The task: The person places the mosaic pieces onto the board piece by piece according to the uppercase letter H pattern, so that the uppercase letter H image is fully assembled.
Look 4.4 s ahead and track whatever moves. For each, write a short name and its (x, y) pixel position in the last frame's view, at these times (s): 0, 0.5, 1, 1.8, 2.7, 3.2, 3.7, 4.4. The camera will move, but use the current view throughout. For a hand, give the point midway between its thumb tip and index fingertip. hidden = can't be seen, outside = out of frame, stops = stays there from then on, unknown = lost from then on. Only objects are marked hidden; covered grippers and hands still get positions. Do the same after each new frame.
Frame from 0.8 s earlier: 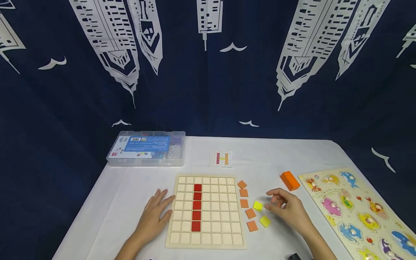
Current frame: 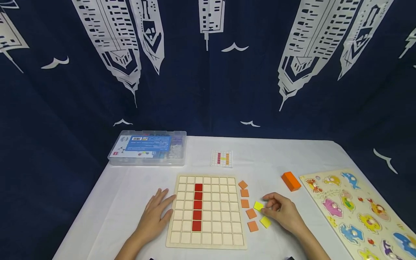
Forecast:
yellow square tile: (259, 206) (259, 206) (259, 206) (262, 201) (225, 187) (210, 199) (207, 203) (207, 205)
right hand: (266, 205) (265, 207) (265, 208) (268, 202) (231, 189) (217, 200) (214, 204) (213, 205)

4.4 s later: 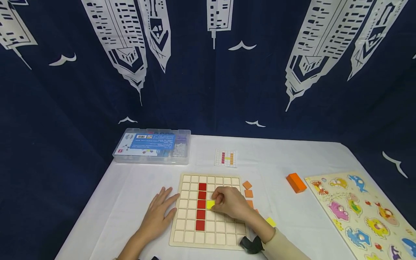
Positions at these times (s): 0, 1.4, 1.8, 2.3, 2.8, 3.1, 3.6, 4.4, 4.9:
yellow square tile: (271, 222) (271, 222) (271, 222) (271, 222) (270, 223) (269, 222) (269, 212) (232, 201) (221, 205)
right hand: (217, 205) (275, 212) (276, 215) (274, 218) (274, 223) (275, 223) (275, 214) (239, 203) (227, 207)

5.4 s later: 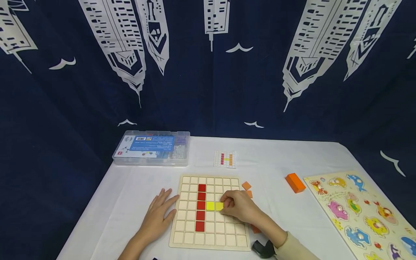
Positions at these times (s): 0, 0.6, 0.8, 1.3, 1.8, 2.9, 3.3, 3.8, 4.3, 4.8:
orange square tile: (246, 186) (246, 186) (246, 186) (246, 186) (246, 186) (247, 185) (249, 183) (256, 180) (242, 180) (229, 185)
right hand: (226, 207) (254, 183) (258, 180) (255, 181) (254, 183) (253, 185) (257, 183) (263, 181) (249, 181) (236, 186)

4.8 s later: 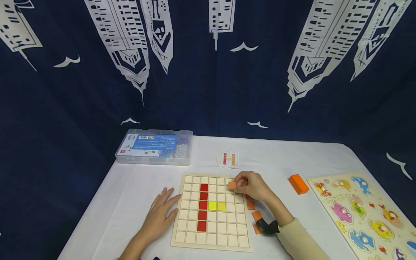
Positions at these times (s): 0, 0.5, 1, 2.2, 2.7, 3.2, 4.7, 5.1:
orange square tile: (250, 195) (250, 195) (250, 195) (250, 195) (250, 195) (250, 196) (234, 194) (231, 197)
right hand: (239, 187) (237, 189) (236, 191) (259, 190) (258, 193) (257, 196) (242, 195) (238, 198)

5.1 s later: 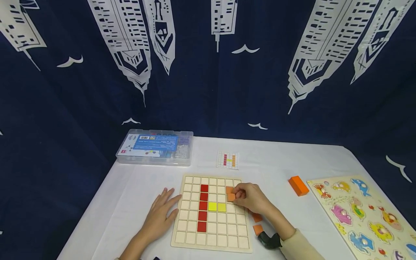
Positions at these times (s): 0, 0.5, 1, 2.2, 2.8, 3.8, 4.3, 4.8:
orange square tile: (251, 207) (251, 207) (251, 207) (251, 207) (251, 206) (252, 204) (254, 200) (242, 198)
right hand: (238, 199) (237, 200) (242, 196) (257, 204) (257, 207) (258, 205) (261, 201) (250, 200)

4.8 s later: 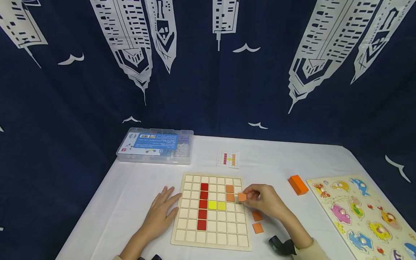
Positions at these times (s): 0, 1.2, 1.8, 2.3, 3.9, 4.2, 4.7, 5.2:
orange square tile: (242, 197) (231, 206) stops
orange square tile: (257, 216) (257, 216) (257, 216) (257, 216) (257, 216) (257, 214) (262, 209) (249, 207)
right hand: (250, 199) (238, 207) (258, 201) (267, 208) (264, 216) (265, 216) (271, 210) (259, 209)

